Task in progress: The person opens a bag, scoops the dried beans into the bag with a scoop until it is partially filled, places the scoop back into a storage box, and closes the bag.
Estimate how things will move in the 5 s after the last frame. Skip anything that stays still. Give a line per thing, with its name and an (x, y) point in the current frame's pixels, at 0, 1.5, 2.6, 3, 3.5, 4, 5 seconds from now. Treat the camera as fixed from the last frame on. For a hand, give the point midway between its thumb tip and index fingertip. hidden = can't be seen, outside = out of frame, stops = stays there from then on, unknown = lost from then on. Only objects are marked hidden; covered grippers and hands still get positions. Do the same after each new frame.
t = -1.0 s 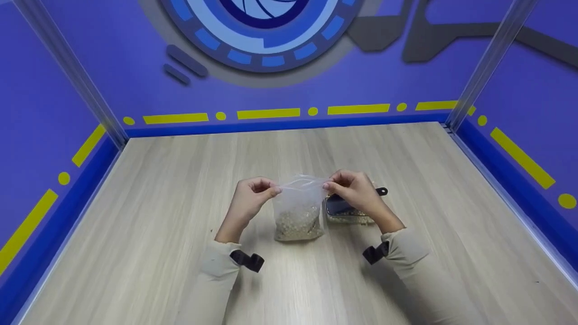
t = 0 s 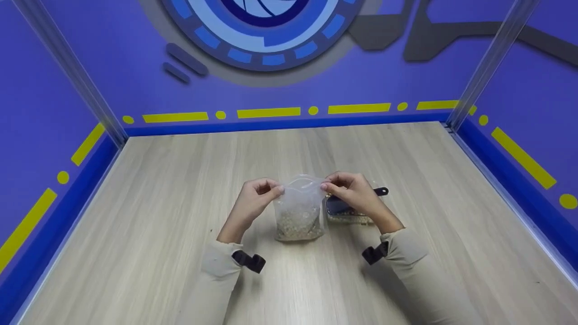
right hand: (326, 190) (321, 190) (316, 193) (315, 193) (304, 193) (304, 194) (316, 193)

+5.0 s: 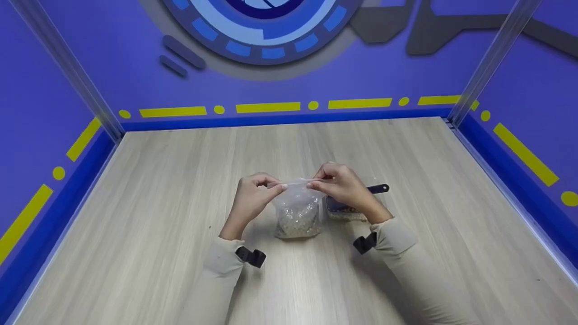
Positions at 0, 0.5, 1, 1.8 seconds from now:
right hand: (316, 190) (323, 189) (327, 186) (328, 183)

